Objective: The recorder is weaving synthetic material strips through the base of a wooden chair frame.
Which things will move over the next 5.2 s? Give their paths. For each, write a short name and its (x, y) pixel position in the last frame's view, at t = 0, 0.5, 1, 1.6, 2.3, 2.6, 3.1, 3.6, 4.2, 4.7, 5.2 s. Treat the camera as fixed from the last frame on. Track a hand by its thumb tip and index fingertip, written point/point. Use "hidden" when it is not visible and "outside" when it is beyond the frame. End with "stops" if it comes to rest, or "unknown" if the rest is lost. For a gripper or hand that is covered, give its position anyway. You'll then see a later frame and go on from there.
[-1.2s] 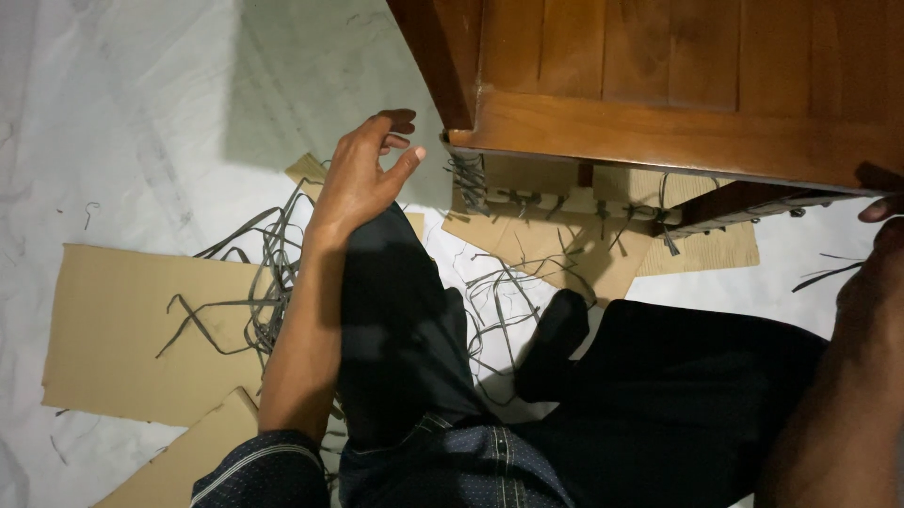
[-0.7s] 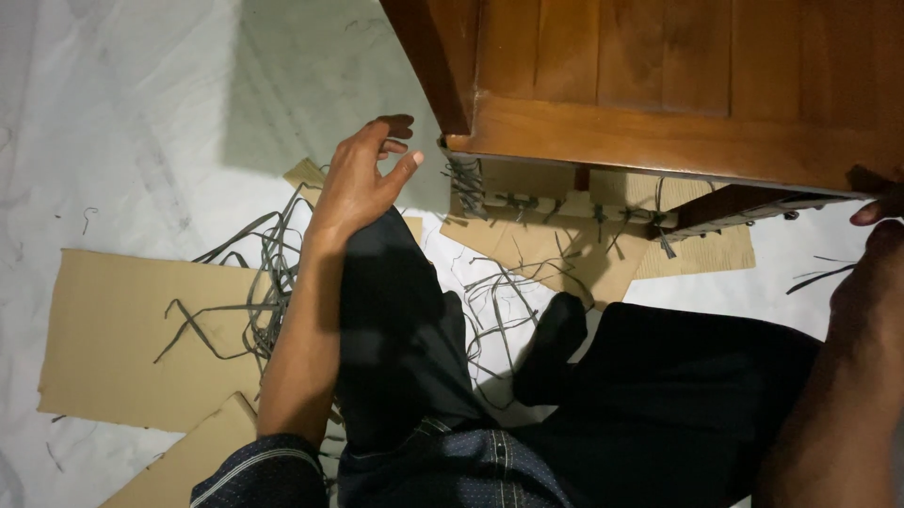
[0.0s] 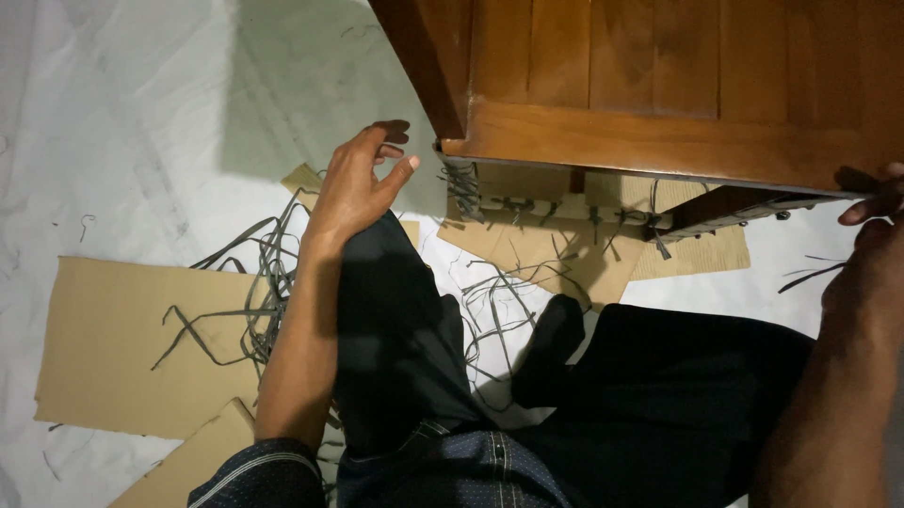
thin dark synthetic strip: (822, 271) (824, 271) (823, 271) (825, 271) (825, 271) (825, 272) (827, 271) (826, 271) (825, 270) (827, 272) (788, 142)
left hand: (412, 163)/(403, 131) (413, 164)/(404, 132) (412, 165)/(402, 133) (411, 166)/(402, 134) (411, 166)/(402, 134) (412, 166)/(403, 135) (411, 166)/(402, 135) (412, 166)/(403, 134) (413, 164)/(402, 134) (412, 165)/(402, 134) (462, 229)/(470, 202)
right hand: (871, 227)/(891, 166) (869, 228)/(891, 167) (886, 219)/(892, 168) outside/(892, 170) outside/(894, 169) outside/(894, 169) outside/(895, 168) outside/(898, 163) outside outside (704, 231)/(675, 233)

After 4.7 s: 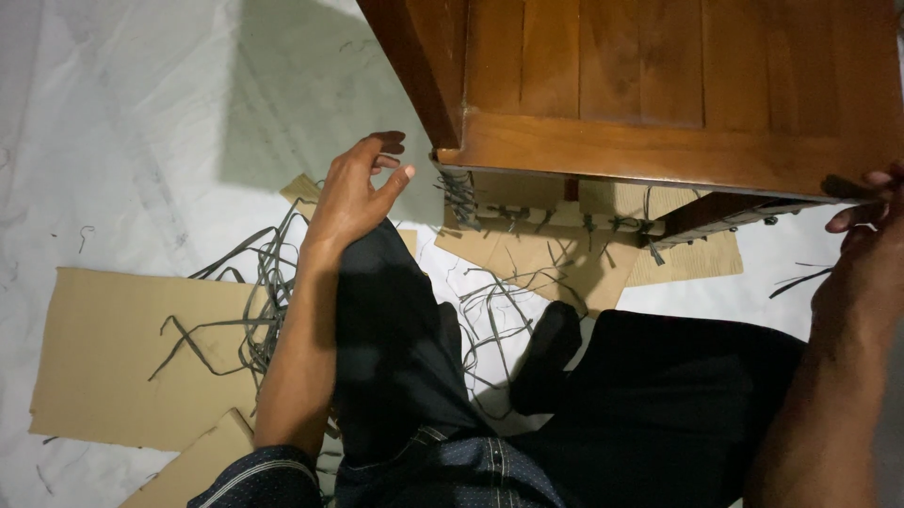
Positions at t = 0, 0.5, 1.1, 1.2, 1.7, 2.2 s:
thin dark synthetic strip: (814, 275) (772, 150) (511, 300) (504, 304) (484, 293) (480, 281)
left hand: (408, 172)/(399, 142) (458, 235)/(466, 208) (514, 313)/(505, 323) (503, 311)/(499, 329) (470, 292)/(473, 318) (463, 273)/(464, 301)
right hand: (896, 189)/(891, 163) (694, 236)/(666, 238) (537, 317)/(524, 292) (530, 319)/(512, 292) (499, 303)/(495, 297) (511, 300)/(502, 296)

